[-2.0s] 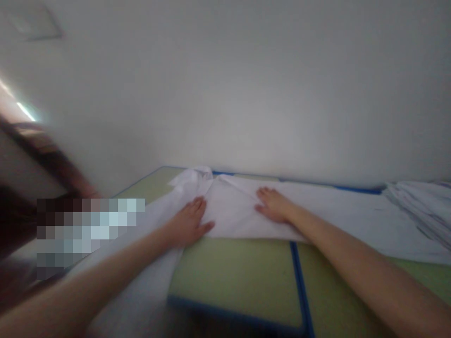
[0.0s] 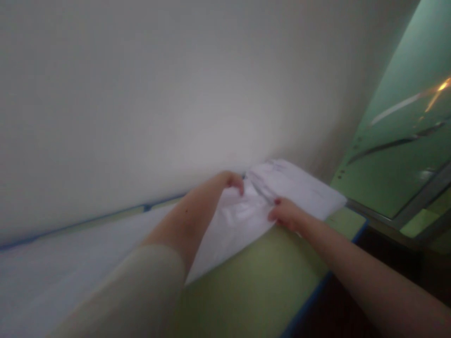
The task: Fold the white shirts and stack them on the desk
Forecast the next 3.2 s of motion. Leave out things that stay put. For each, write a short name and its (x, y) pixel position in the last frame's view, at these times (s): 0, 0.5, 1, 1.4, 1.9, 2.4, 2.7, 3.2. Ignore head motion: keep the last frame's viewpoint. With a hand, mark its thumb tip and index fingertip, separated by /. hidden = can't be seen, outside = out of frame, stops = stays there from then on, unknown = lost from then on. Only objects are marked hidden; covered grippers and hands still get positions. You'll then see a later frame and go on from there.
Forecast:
white shirt: (204, 237) (224, 237) (178, 224) (183, 220) (180, 224) (185, 223) stops
left hand: (241, 195)/(246, 193) (241, 178)/(247, 177) (180, 186)/(181, 186) (165, 200)/(166, 202) (171, 211)/(163, 203) (181, 229)/(177, 212) (174, 220)/(180, 206) unknown
right hand: (270, 220)/(270, 205) (261, 194)/(259, 189) (178, 207)/(178, 206) (152, 238)/(150, 237) (208, 227)/(205, 216) (214, 229)/(211, 222) (215, 227)/(210, 223) (219, 224)/(210, 223)

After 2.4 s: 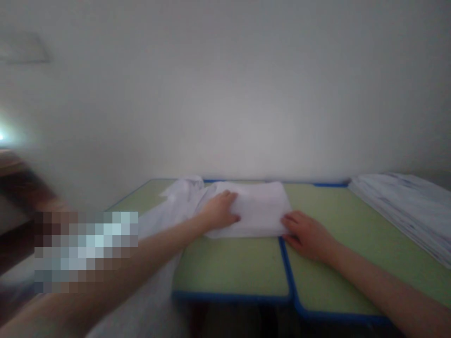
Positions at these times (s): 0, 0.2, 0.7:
left hand: (240, 218)/(239, 194) (232, 203)/(242, 187) unknown

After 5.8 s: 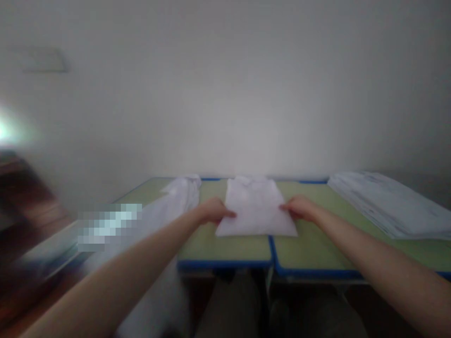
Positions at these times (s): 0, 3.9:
left hand: (233, 216)/(227, 215) (259, 172)/(260, 170)
right hand: (281, 210)/(285, 210) (290, 174)/(288, 170)

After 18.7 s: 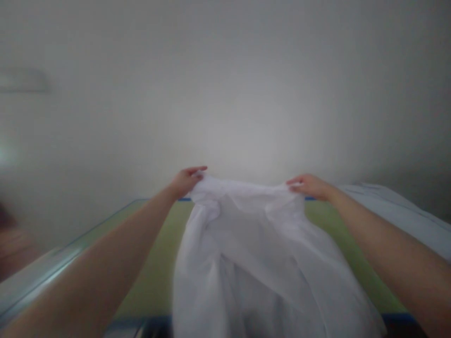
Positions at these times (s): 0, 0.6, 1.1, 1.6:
left hand: (205, 178)/(205, 171) (203, 200)/(208, 190) (215, 189)/(211, 190) (245, 186)/(240, 175)
right hand: (290, 190)/(286, 185) (292, 190)/(298, 193) (288, 183)/(297, 188) (265, 181)/(264, 174)

